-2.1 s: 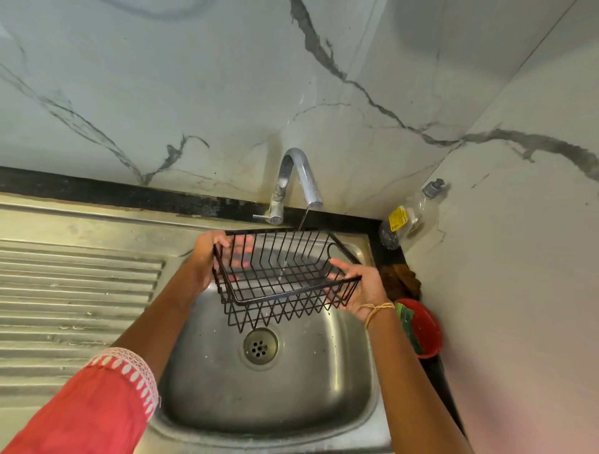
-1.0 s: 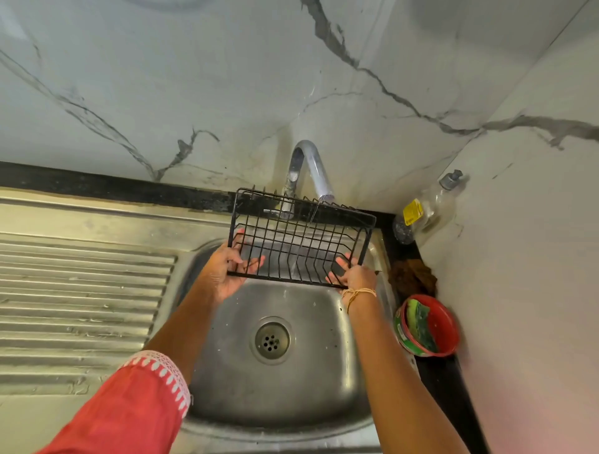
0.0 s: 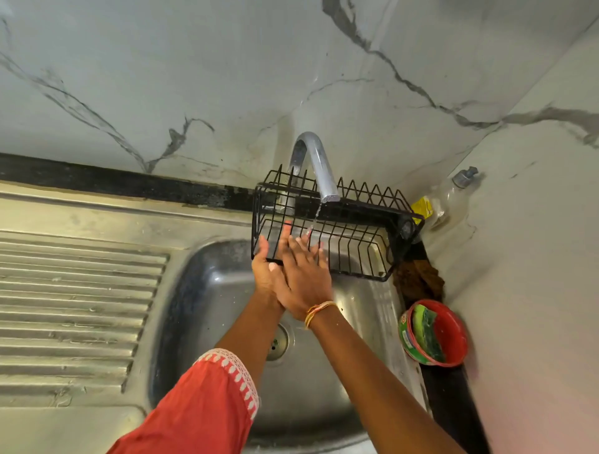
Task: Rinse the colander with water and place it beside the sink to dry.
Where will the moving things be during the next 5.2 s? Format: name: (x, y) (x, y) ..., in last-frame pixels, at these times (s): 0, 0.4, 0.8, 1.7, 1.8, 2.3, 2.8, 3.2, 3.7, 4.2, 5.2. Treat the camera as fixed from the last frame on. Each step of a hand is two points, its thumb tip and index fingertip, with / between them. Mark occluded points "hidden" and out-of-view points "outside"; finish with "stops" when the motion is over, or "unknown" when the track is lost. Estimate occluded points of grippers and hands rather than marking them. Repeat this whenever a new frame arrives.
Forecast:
black wire basket colander: (332, 227) (322, 229) (318, 219) (282, 224) (282, 228) (288, 232) (249, 222) (245, 219) (268, 228) (314, 246) (328, 238)
left hand: (268, 234)/(297, 227) (256, 237)/(286, 230) (263, 227)/(284, 217) (231, 241)/(260, 229) (231, 245)/(257, 233) (234, 238)/(254, 230) (278, 277)/(277, 254) (252, 262)/(258, 257) (251, 272)/(251, 264) (271, 285)/(266, 268) (269, 269)/(275, 259)
right hand: (275, 266)/(280, 248) (280, 273)/(285, 248) (283, 259)/(282, 233) (294, 264)/(304, 241) (283, 264)/(295, 241) (293, 279)/(284, 246) (252, 277)/(248, 254) (269, 295)/(276, 261) (297, 296)/(282, 265) (296, 303)/(296, 287) (281, 300)/(278, 261)

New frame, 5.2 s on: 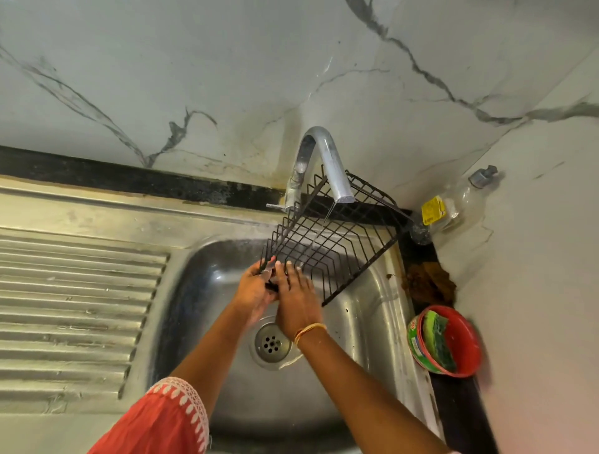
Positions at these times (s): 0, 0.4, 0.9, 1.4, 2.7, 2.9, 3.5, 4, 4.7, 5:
black wire basket colander: (335, 239) (319, 241) (325, 257) (311, 243) (297, 260) (314, 277) (328, 272) (316, 271) (306, 286) (295, 281)
left hand: (273, 270)/(279, 260) (252, 271)/(261, 267) (275, 256)/(266, 226) (249, 254)/(250, 227) (243, 256)/(255, 256) (260, 255)/(269, 265) (269, 253)/(283, 258) (254, 258)/(269, 253) (285, 247)/(272, 260) (320, 246)/(298, 255)
right hand: (285, 302)/(283, 261) (291, 316)/(273, 267) (262, 292)/(262, 267) (293, 294)/(280, 258) (298, 270)/(307, 247) (273, 299)/(259, 266) (286, 276)/(280, 241) (294, 262)/(291, 229) (300, 217)/(280, 230) (328, 221)/(313, 226)

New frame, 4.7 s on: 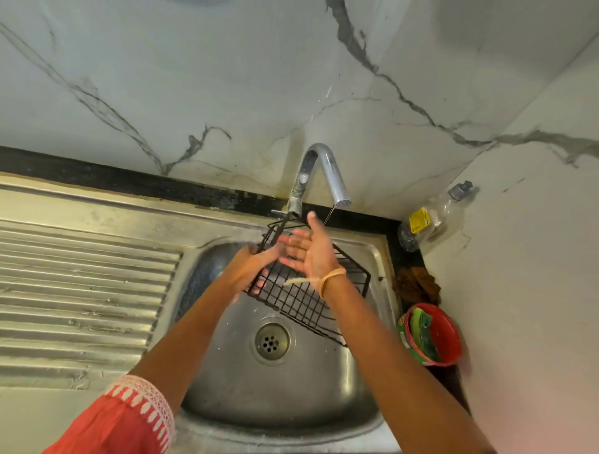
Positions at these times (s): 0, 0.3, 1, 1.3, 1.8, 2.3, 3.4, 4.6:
black wire basket colander: (307, 281) (298, 275) (301, 289) (297, 278) (299, 271) (304, 269) (293, 273) (288, 278)
left hand: (290, 244)/(277, 259) (320, 244)/(301, 252) (309, 221)/(306, 234) (288, 215)/(282, 234) (305, 210)/(292, 235) (304, 197)/(292, 223) (295, 211)/(297, 237) (213, 247)/(221, 259)
right hand: (303, 219)/(285, 231) (327, 224)/(314, 227) (314, 210)/(314, 239) (329, 222)/(330, 248) (324, 215)/(327, 238) (320, 216)/(318, 247) (309, 197)/(312, 226) (309, 204)/(311, 211)

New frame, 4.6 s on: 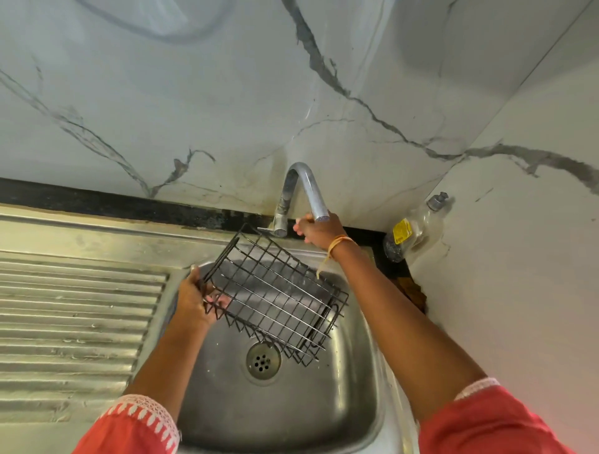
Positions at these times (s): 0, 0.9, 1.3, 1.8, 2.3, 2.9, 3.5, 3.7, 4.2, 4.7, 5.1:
black wire basket colander: (275, 295) (269, 318) (281, 331) (306, 356) (285, 403) (293, 380) (267, 427) (261, 399) (134, 368) outside outside
left hand: (200, 267)/(207, 279) (210, 262)/(219, 272) (224, 268)/(228, 278) (245, 317)/(250, 321) (243, 410)/(232, 403) (229, 392)/(221, 382) (239, 390)/(237, 400) (223, 391)/(223, 377) (60, 375)/(86, 359) outside outside
right hand: (293, 221)/(296, 227) (308, 241)/(302, 245) (301, 288)/(301, 291) (286, 325)/(311, 294) (336, 350)/(357, 314) (308, 378)/(347, 376) (297, 408)/(307, 424) (290, 398)/(305, 394) (155, 363)/(178, 342) (0, 341)/(65, 317) (14, 345)/(74, 318)

